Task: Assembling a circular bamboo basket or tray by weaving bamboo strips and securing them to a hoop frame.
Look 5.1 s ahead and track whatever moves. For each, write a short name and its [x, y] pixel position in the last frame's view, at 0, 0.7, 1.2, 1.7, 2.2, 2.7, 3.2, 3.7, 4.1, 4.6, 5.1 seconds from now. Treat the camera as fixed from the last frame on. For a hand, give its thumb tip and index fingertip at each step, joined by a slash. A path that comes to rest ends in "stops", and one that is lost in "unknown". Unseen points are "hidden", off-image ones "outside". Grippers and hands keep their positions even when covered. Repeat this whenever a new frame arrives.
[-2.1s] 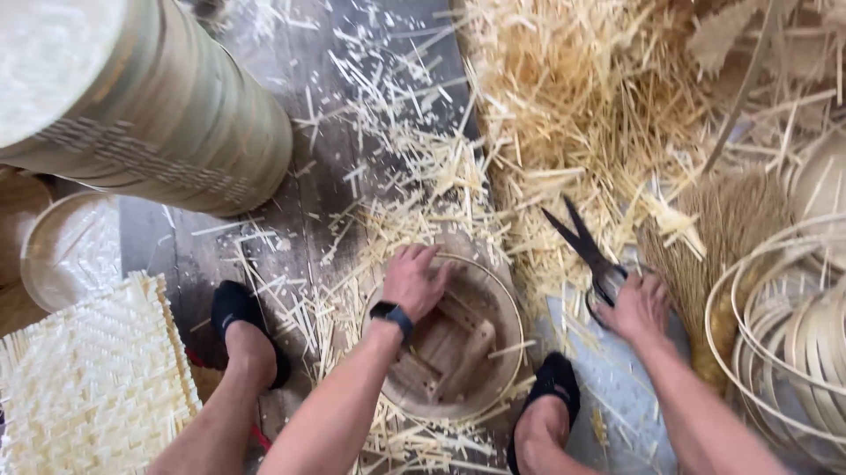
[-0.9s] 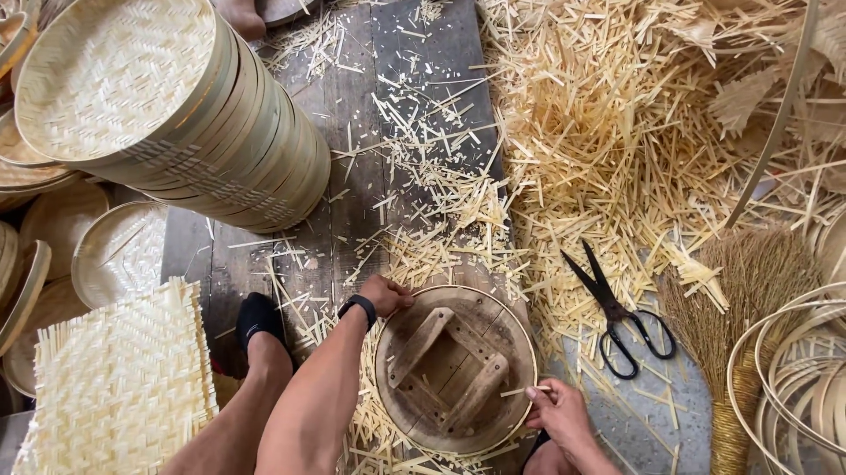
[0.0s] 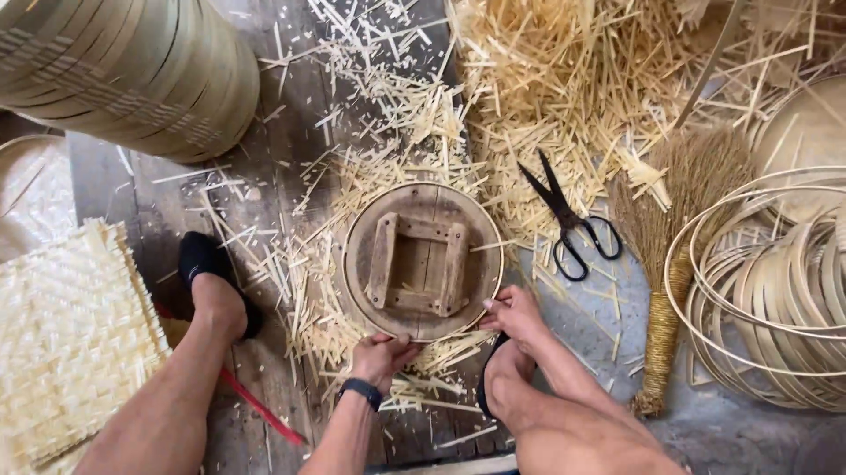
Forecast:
round wooden mold: [423, 261] [428, 244] [493, 248] [445, 244] [422, 237] [399, 231] [399, 231] [399, 231] [399, 231] [399, 231] hidden
round woven bamboo tray: [423, 263] [415, 246] [454, 205] [360, 197] [406, 210] outside outside outside stops
woven bamboo mat: [69, 343] [69, 343] [69, 343] [69, 343] [69, 343] [69, 343] [69, 343] [69, 343] [75, 363] outside [391, 231]
left hand: [401, 338]/[390, 337] [372, 246]/[359, 255] [441, 234]/[411, 188] [252, 222]/[266, 217] [371, 297]/[394, 280] [67, 50]/[67, 30] outside [102, 208]/[14, 165] [151, 368]/[159, 365] outside [366, 340]/[374, 318]
right hand: [486, 302]/[491, 300] [420, 230]/[414, 231] [554, 217]/[495, 220] [520, 261]/[480, 274] [502, 282]/[502, 300] [520, 274]/[516, 284] [523, 268]/[520, 279] [515, 275]/[513, 283] [540, 265]/[536, 278] [533, 260]/[530, 268] [525, 228]/[496, 218]

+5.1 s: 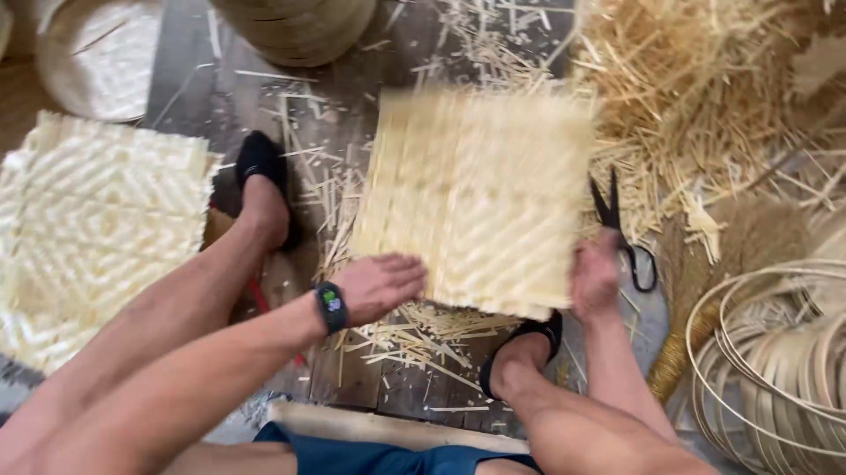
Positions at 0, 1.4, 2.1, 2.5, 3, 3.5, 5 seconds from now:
thin bamboo hoop: hidden hidden [828, 363] [711, 240] [538, 293] [610, 406] [548, 285]
left hand: [412, 291]/[426, 274] [399, 208]/[381, 210] [403, 198]/[369, 159] [539, 111]/[575, 108] [512, 180]/[546, 220] [496, 157]/[487, 254] [461, 139]/[443, 184]
right hand: [592, 244]/[566, 226] [469, 259]/[478, 217] [719, 419]/[719, 407] outside [537, 262]/[601, 144] [526, 219]/[571, 248] [726, 165]/[739, 229]

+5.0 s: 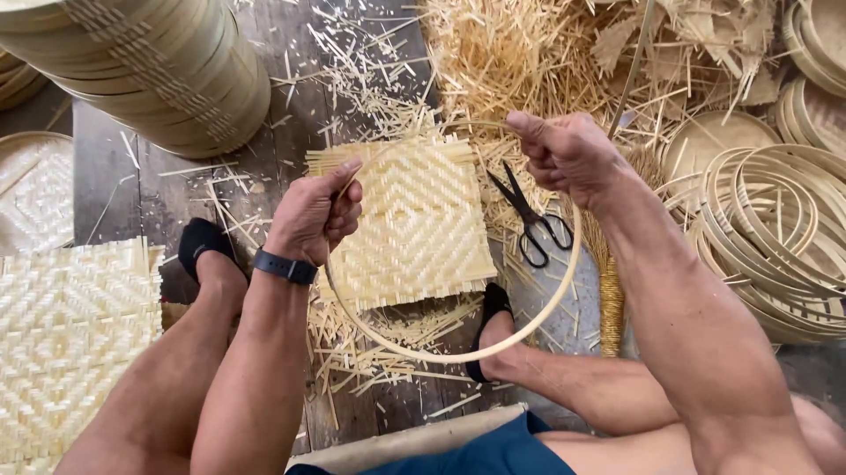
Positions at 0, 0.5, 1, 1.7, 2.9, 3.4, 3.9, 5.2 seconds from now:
woven bamboo mat: [403, 222] [403, 222] [403, 222] [403, 222] [418, 211] [401, 235] [396, 238] [398, 205]
thin bamboo hoop: [452, 241] [428, 146] [396, 210] [392, 237] [416, 224] [401, 242] [395, 244] [397, 209]
left hand: [351, 160]/[350, 197] [298, 168]/[324, 168] [305, 218]/[313, 213] [320, 257]/[309, 252] [394, 174]/[393, 175] [389, 170]/[383, 187] [350, 176]/[342, 196] [269, 213]/[301, 207]
right hand: [516, 120]/[546, 157] [554, 143]/[539, 127] [479, 202]/[481, 189] [461, 221]/[468, 219] [379, 295]/[377, 259] [407, 172]/[413, 185] [438, 184]/[443, 205] [514, 201]/[483, 211]

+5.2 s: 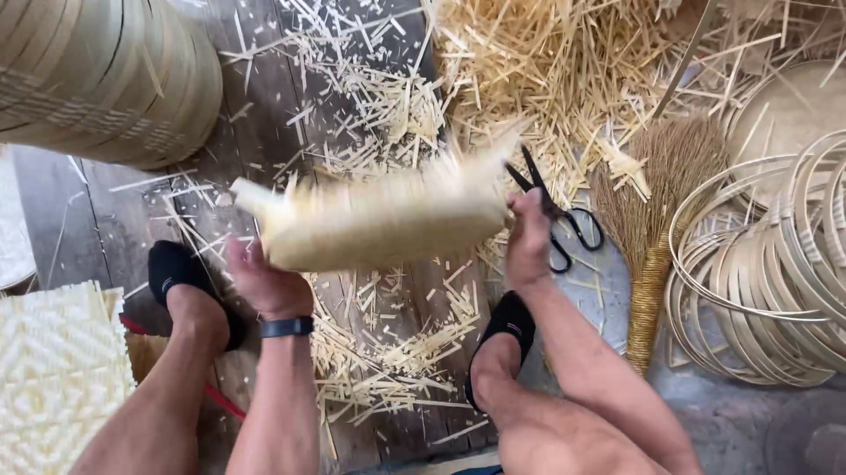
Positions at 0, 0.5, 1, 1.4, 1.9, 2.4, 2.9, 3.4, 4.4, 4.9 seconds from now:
black scissors: [553, 211] [553, 212] [542, 243] [484, 243] [471, 219] [480, 216] [494, 224] [495, 230] [497, 225] [492, 233]
round wooden mold: hidden [414, 268] [388, 263] [386, 266] [390, 264] [385, 263] [386, 267] [390, 272] [393, 269] [393, 279]
woven bamboo mat: [383, 218] [411, 269] [388, 263] [386, 266] [390, 264] [385, 263] [386, 267] [390, 272] [393, 269] [393, 279]
thin bamboo hoop: [383, 222] [411, 269] [388, 263] [386, 266] [390, 264] [385, 263] [386, 267] [390, 272] [393, 269] [393, 279]
left hand: [231, 244]/[271, 226] [356, 224]/[298, 224] [445, 263]/[402, 221] [443, 265]/[404, 221] [443, 278]/[407, 223] [428, 306]/[426, 243] [420, 314]/[434, 264] [442, 287]/[404, 250] [416, 335]/[425, 273] [457, 295]/[405, 241]
right hand: [537, 197]/[498, 205] [537, 241]/[557, 225] [537, 280]/[548, 271] [491, 267]/[524, 257] [490, 241]/[512, 225] [508, 231]/[523, 220] [509, 246]/[534, 222] [524, 240]/[537, 238] [527, 245]/[540, 234] [520, 247]/[537, 232]

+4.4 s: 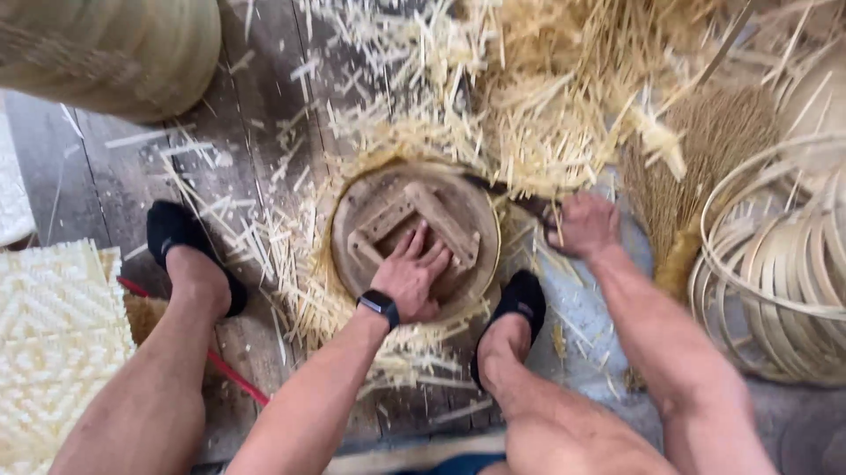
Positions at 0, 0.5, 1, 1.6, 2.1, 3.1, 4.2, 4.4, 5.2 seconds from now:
black scissors: [526, 201] [521, 209] [520, 204] [492, 190] [516, 220] [510, 203] [587, 197] stops
round wooden mold: [414, 241] [415, 252] [421, 254] [423, 253] [419, 247] [406, 258] [435, 252] [452, 253] [423, 261]
woven bamboo mat: [414, 241] [414, 252] [420, 253] [422, 252] [424, 248] [416, 255] [428, 255] [436, 261] [421, 262]
thin bamboo hoop: [414, 241] [414, 252] [420, 253] [422, 252] [424, 248] [416, 255] [428, 255] [436, 261] [421, 262]
left hand: [434, 311]/[447, 248] [480, 273]/[429, 212] [465, 291]/[444, 218] [439, 315]/[461, 245] [489, 261]/[428, 225] [469, 297]/[433, 234] [473, 173]/[463, 165] [486, 191]/[473, 183] [372, 199]/[361, 198]
right hand: [557, 224]/[572, 213] [549, 226]/[569, 211] [549, 219]/[567, 205] [519, 217]/[543, 194] [534, 247]/[562, 232] [539, 219]/[559, 207] [512, 253]/[515, 252] [506, 253]/[513, 248] [521, 255]/[522, 251]

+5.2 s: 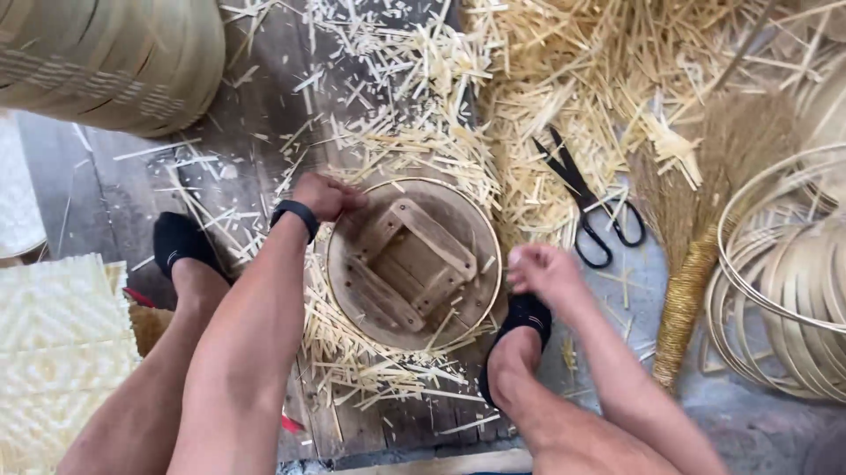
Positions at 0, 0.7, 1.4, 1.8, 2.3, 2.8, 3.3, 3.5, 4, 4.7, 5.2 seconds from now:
round wooden mold: [414, 264] [419, 242] [409, 238] [475, 235] [458, 248] [431, 238] [405, 229] stops
woven bamboo mat: [414, 264] [419, 243] [408, 238] [438, 216] [347, 186] [401, 224] [379, 208] [293, 31] hidden hidden hidden
thin bamboo hoop: [414, 264] [419, 243] [408, 238] [438, 216] [347, 186] [401, 224] [379, 208] [293, 31] hidden hidden hidden
woven bamboo mat: [63, 350] [63, 350] [63, 350] [63, 350] [63, 350] [63, 350] [63, 350] [63, 350] [63, 350] [63, 350] outside
left hand: [363, 200]/[351, 199] [342, 273]/[338, 274] [384, 309]/[375, 307] [407, 294]/[371, 247] [203, 148]/[220, 198] [463, 268]/[442, 224] [420, 315]/[437, 274] [248, 189]/[265, 182] unknown
right hand: [515, 256]/[516, 251] [499, 261]/[500, 255] [474, 260]/[498, 226] [540, 204]/[493, 182] [523, 246]/[485, 245] [493, 252]/[508, 265] [545, 252]/[537, 245] [500, 288]/[504, 274] [509, 282]/[512, 276] [509, 275]/[512, 271] [512, 268]/[513, 268]

